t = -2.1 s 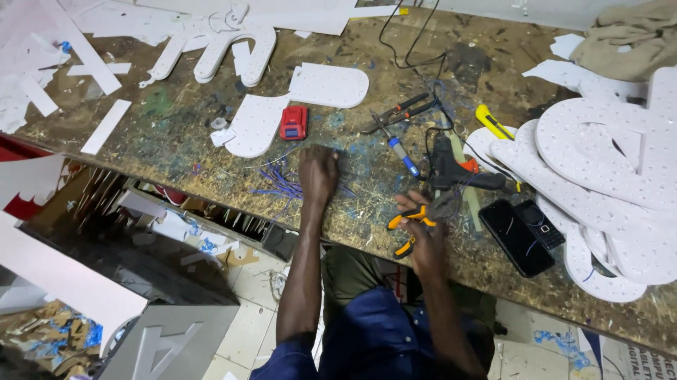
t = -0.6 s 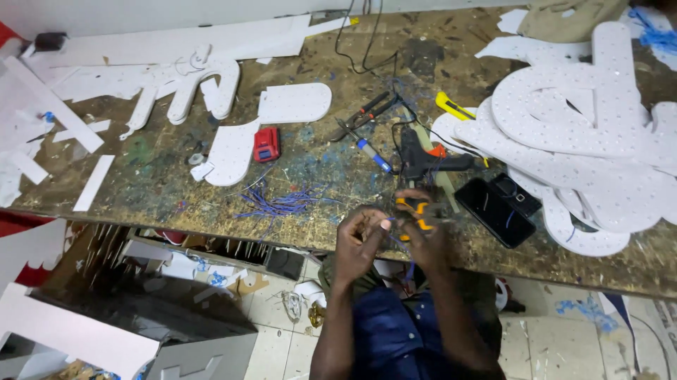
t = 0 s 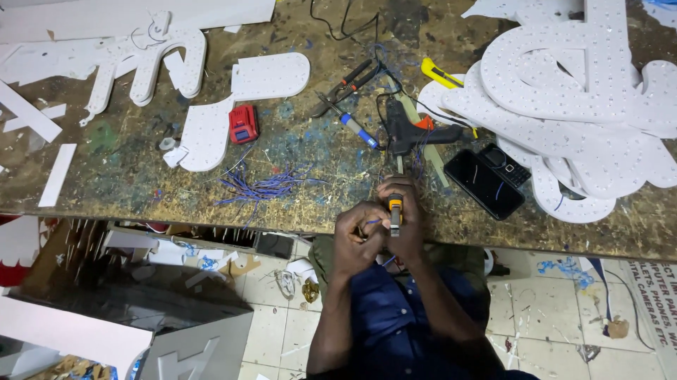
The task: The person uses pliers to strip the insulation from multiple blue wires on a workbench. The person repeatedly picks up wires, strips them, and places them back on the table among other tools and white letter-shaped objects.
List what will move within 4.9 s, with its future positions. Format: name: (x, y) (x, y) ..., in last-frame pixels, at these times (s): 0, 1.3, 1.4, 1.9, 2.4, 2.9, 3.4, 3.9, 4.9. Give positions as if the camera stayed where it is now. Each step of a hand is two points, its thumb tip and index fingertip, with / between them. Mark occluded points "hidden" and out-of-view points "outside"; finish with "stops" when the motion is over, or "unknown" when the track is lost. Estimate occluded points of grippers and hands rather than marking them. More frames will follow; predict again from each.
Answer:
orange-handled pliers: (396, 211) (432, 189) (452, 189) (379, 197) (387, 197) (395, 195) (376, 203) (365, 203) (457, 177)
short blue wire: (379, 223) (320, 163) (316, 160) (344, 170) (355, 186) (367, 181) (336, 193) (320, 203) (407, 166)
left hand: (389, 219)/(388, 219) (313, 179)/(320, 180) (313, 181)/(320, 180) (329, 182)/(338, 186) (339, 188)/(345, 191) (335, 177)/(325, 165) (362, 188)/(368, 201) (338, 194)/(351, 198) (398, 159)/(396, 161)
right hand: (378, 221)/(380, 194) (422, 177)/(432, 172) (464, 170)/(454, 161) (365, 205)/(357, 178) (367, 203)/(360, 196) (377, 195)/(378, 204) (365, 212)/(364, 208) (349, 212)/(347, 194) (438, 172)/(445, 164)

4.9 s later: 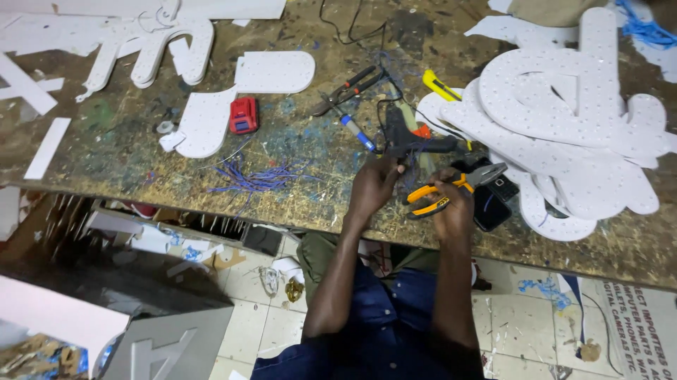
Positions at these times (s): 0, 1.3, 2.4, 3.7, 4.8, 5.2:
orange-handled pliers: (455, 187) (386, 195) (398, 205) (498, 197) (395, 189) (396, 192)
short blue wire: hidden (338, 192) (375, 205) (339, 138) (367, 185) (363, 185)
left hand: (399, 164)/(396, 166) (339, 168)/(340, 158) (377, 205)/(368, 209) (336, 150)/(346, 155) (355, 178)/(359, 190) (347, 181)/(352, 191)
right hand: (436, 181)/(444, 173) (370, 196)/(369, 173) (380, 186)/(395, 197) (495, 182)/(495, 170) (379, 194)/(376, 184) (382, 191)/(382, 198)

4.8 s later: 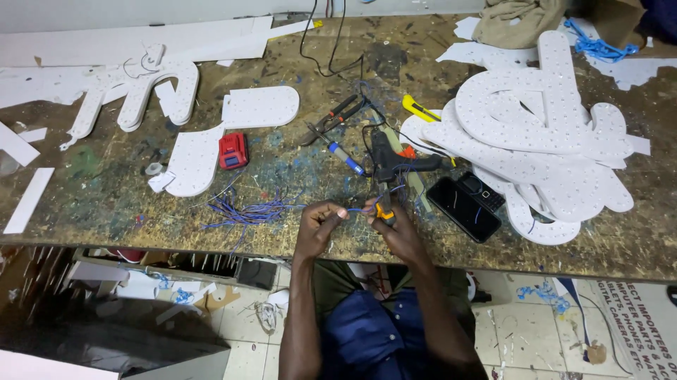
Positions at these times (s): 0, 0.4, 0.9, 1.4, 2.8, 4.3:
orange-handled pliers: (385, 211) (386, 214) (373, 218) (356, 224) (353, 222) (386, 223)
short blue wire: (358, 210) (354, 211) (339, 201) (315, 208) hidden hidden
left hand: (345, 205)/(350, 216) (338, 208)/(344, 217) (359, 209)/(365, 204) (327, 203)/(337, 208) (294, 200)/(293, 198) (381, 231)/(382, 230)
right hand: (370, 218)/(366, 209) (372, 215)/(373, 221) (369, 222)/(365, 215) (346, 227)/(349, 217) (343, 229)/(338, 209) (367, 229)/(372, 208)

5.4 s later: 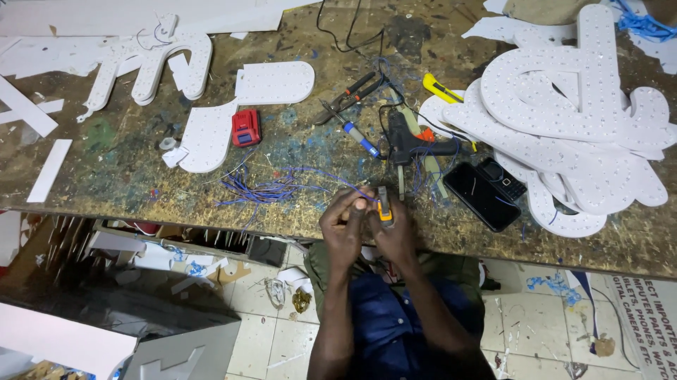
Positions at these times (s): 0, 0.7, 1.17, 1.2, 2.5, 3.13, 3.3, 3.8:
orange-handled pliers: (385, 210) (425, 196) (413, 194) (408, 195) (391, 197) (384, 209) (375, 213) (391, 209)
short blue wire: (336, 179) (280, 178) (382, 167) (386, 166) (354, 185) (342, 186) (336, 187) (322, 166)
left hand: (365, 198)/(369, 188) (279, 185)/(286, 186) (365, 186)/(372, 186) (369, 187)/(376, 186) (341, 186)/(331, 170) (365, 190)/(372, 188) (361, 195)/(369, 199) (326, 174)/(331, 175)
right hand: (372, 214)/(372, 208) (401, 193)/(418, 192) (395, 199)/(402, 173) (388, 201)/(393, 175) (376, 196)/(374, 204) (367, 213)/(368, 210) (359, 219)/(358, 213) (383, 201)/(389, 200)

